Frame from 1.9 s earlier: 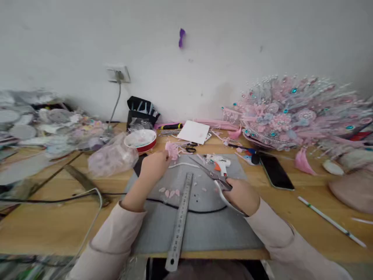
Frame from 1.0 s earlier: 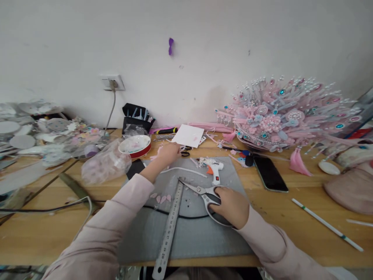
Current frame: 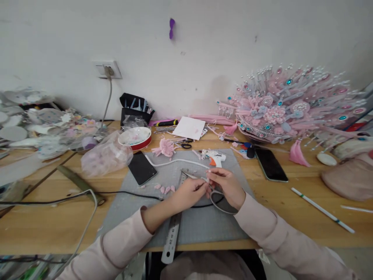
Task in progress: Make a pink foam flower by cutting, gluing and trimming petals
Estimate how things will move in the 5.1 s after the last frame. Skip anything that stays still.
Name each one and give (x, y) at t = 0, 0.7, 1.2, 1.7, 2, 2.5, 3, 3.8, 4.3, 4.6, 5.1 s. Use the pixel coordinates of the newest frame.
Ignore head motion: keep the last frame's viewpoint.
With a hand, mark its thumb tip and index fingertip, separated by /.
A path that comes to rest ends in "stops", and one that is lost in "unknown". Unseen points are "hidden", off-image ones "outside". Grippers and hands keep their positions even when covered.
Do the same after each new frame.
steel ruler: (175, 220) (175, 220) (175, 220) (167, 214) (165, 209) (167, 199) (174, 200) (203, 224) (203, 222) stops
small pink foam piece: (208, 178) (209, 179) (200, 197) (200, 195) (202, 193) (203, 191) (203, 191) (207, 186) stops
left hand: (208, 185)/(209, 197) (199, 170)/(203, 186) (190, 179)/(180, 175) (184, 179)/(179, 184) (182, 177)/(179, 181) (186, 166)/(180, 163) (189, 165)/(184, 167) (209, 181)/(206, 189) (210, 192)/(212, 186) (210, 196)/(212, 182) (207, 195)/(201, 174)
right hand: (207, 175)/(206, 174) (212, 170)/(213, 171) (196, 191)/(194, 194) (198, 188)/(196, 190) (200, 187)/(197, 189) (201, 185)/(199, 188) (201, 186)/(198, 188) (205, 176)/(206, 179) stops

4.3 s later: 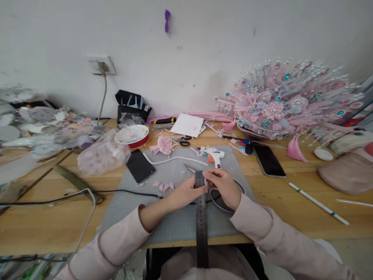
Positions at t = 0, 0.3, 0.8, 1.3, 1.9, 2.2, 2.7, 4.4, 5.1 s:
large silver scissors: (212, 193) (212, 193) (212, 193) (212, 193) (212, 193) (212, 193) (210, 184) (227, 179) (226, 181)
steel ruler: (201, 219) (202, 218) (199, 218) (200, 219) (201, 219) (200, 219) (197, 219) (181, 208) (183, 209)
small pink foam piece: (206, 181) (206, 182) (205, 180) (206, 179) (205, 181) (205, 180) (200, 181) (186, 166) (187, 165)
left hand: (209, 188)/(210, 183) (209, 193)/(211, 179) (206, 191)/(200, 171) (206, 186)/(206, 182) (205, 188)/(201, 178) (205, 187)/(201, 178) (201, 181)/(200, 177) (187, 172)/(192, 162) (188, 173)/(193, 160)
right hand: (203, 173)/(204, 177) (203, 173)/(203, 176) (204, 171)/(205, 176) (204, 171)/(205, 177) (205, 173)/(206, 180) (204, 174)/(206, 182) (212, 182)/(216, 181) (234, 191)/(237, 193) (235, 197)/(240, 193)

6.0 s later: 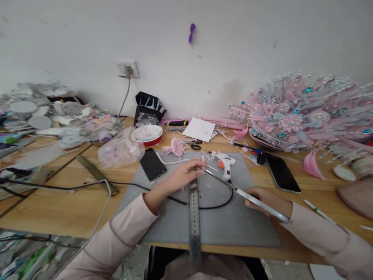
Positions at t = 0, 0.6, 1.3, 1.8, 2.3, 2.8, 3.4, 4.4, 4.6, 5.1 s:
large silver scissors: (237, 190) (236, 194) (234, 193) (221, 186) (224, 193) stops
small pink foam piece: (203, 162) (205, 165) (203, 163) (191, 157) (197, 160) (206, 176) (207, 177) (208, 184) (207, 188) (206, 187)
left hand: (203, 172)/(207, 169) (203, 179)/(207, 172) (202, 180)/(207, 169) (195, 171)/(194, 158) (199, 164)/(201, 161) (209, 175)/(207, 172) (207, 172)/(208, 174) (205, 182)/(206, 186) (207, 189)/(207, 192) (207, 190)/(208, 191)
right hand: (239, 204)/(250, 206) (240, 209)/(247, 210) (234, 203)/(247, 211) (226, 195)/(231, 192) (215, 181)/(214, 178) (207, 181)/(205, 180) (210, 182)/(205, 183) (214, 182)/(211, 187) (212, 186)/(209, 192) (207, 188)/(205, 188)

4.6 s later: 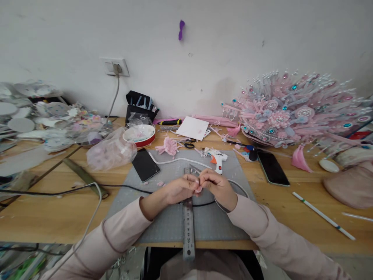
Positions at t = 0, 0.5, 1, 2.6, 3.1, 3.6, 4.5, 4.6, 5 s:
large silver scissors: (214, 190) (214, 190) (214, 190) hidden (209, 174) (212, 177) (205, 180) stops
small pink foam piece: (199, 186) (198, 185) (203, 180) (190, 163) (181, 162) (184, 168) (180, 158) (181, 157) (180, 160)
left hand: (198, 187)/(199, 189) (198, 188)/(201, 188) (205, 180)/(201, 184) (191, 160)/(189, 172) (185, 162)/(177, 172) (188, 169)/(179, 178) (181, 161)/(180, 169) (181, 161)/(179, 169) (183, 156)/(184, 168)

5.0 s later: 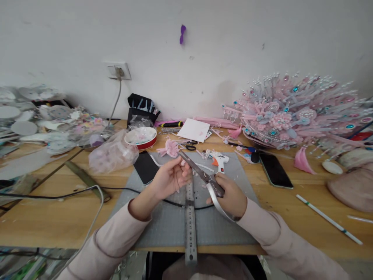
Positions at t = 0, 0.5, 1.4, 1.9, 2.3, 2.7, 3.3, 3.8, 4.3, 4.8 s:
large silver scissors: (208, 180) (208, 181) (208, 182) (208, 181) (207, 181) (208, 182) (223, 174) (224, 175) stops
small pink foam piece: (183, 163) (185, 167) (184, 165) (184, 161) (183, 160) (185, 161) (174, 179) (169, 180) stops
left hand: (185, 159)/(186, 171) (187, 165)/(184, 171) (187, 162)/(185, 172) (188, 162)/(185, 168) (184, 165)/(186, 169) (183, 157)/(187, 166) (179, 177)/(174, 182) (169, 176)/(171, 177) (160, 185)/(161, 184) (168, 187)/(167, 187)
right hand: (203, 196)/(209, 191) (204, 197)/(209, 192) (204, 197)/(210, 194) (205, 195)/(211, 194) (203, 198)/(213, 198) (203, 196)/(215, 197) (223, 198)/(209, 175) (223, 199)/(210, 175) (228, 197)/(212, 173) (229, 198)/(212, 173)

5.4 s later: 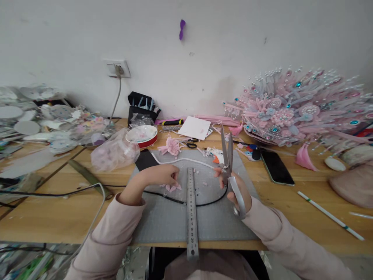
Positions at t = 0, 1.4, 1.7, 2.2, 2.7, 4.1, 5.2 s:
large silver scissors: (229, 173) (235, 166) (227, 166) (224, 169) (229, 169) stops
steel ruler: (192, 211) (192, 211) (192, 211) (192, 211) (192, 211) (203, 213) (201, 217)
pink foam strip: hidden hidden (188, 144) (198, 153) (208, 165) (204, 173) (205, 177)
left hand: (176, 186)/(174, 185) (193, 151)/(192, 151) (182, 151)/(181, 152) (195, 161)/(191, 169) (206, 178)/(203, 182) (205, 174)/(201, 174) (204, 183)/(200, 169)
right hand: (231, 195)/(214, 170) (225, 176)/(219, 167) (228, 175)/(234, 173) (229, 181)/(234, 173) (209, 170)/(205, 176) (203, 177)/(205, 184) (202, 182)/(205, 188)

